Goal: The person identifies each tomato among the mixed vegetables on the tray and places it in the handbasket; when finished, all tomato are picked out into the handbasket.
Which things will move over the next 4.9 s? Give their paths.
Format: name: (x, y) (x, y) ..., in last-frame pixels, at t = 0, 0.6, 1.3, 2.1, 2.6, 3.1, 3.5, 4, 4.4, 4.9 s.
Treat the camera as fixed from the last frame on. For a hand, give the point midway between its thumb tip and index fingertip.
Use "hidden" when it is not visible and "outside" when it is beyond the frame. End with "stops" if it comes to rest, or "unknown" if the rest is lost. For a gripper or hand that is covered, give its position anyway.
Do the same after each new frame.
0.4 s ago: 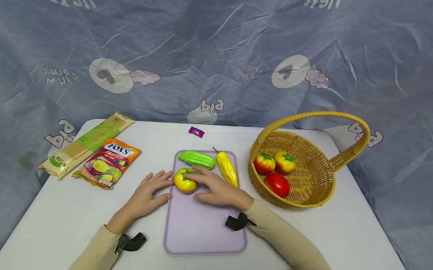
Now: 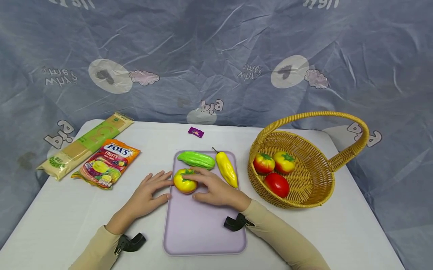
yellow-red tomato with green stem: (185, 181) (185, 189) (191, 199) (197, 201) (197, 201) (208, 198) (238, 185) (268, 176) (282, 175) (295, 171)
right hand: (193, 187) (194, 195) (196, 204) (198, 207) (198, 206) (210, 204) (240, 192) (270, 182) (285, 179) (299, 175)

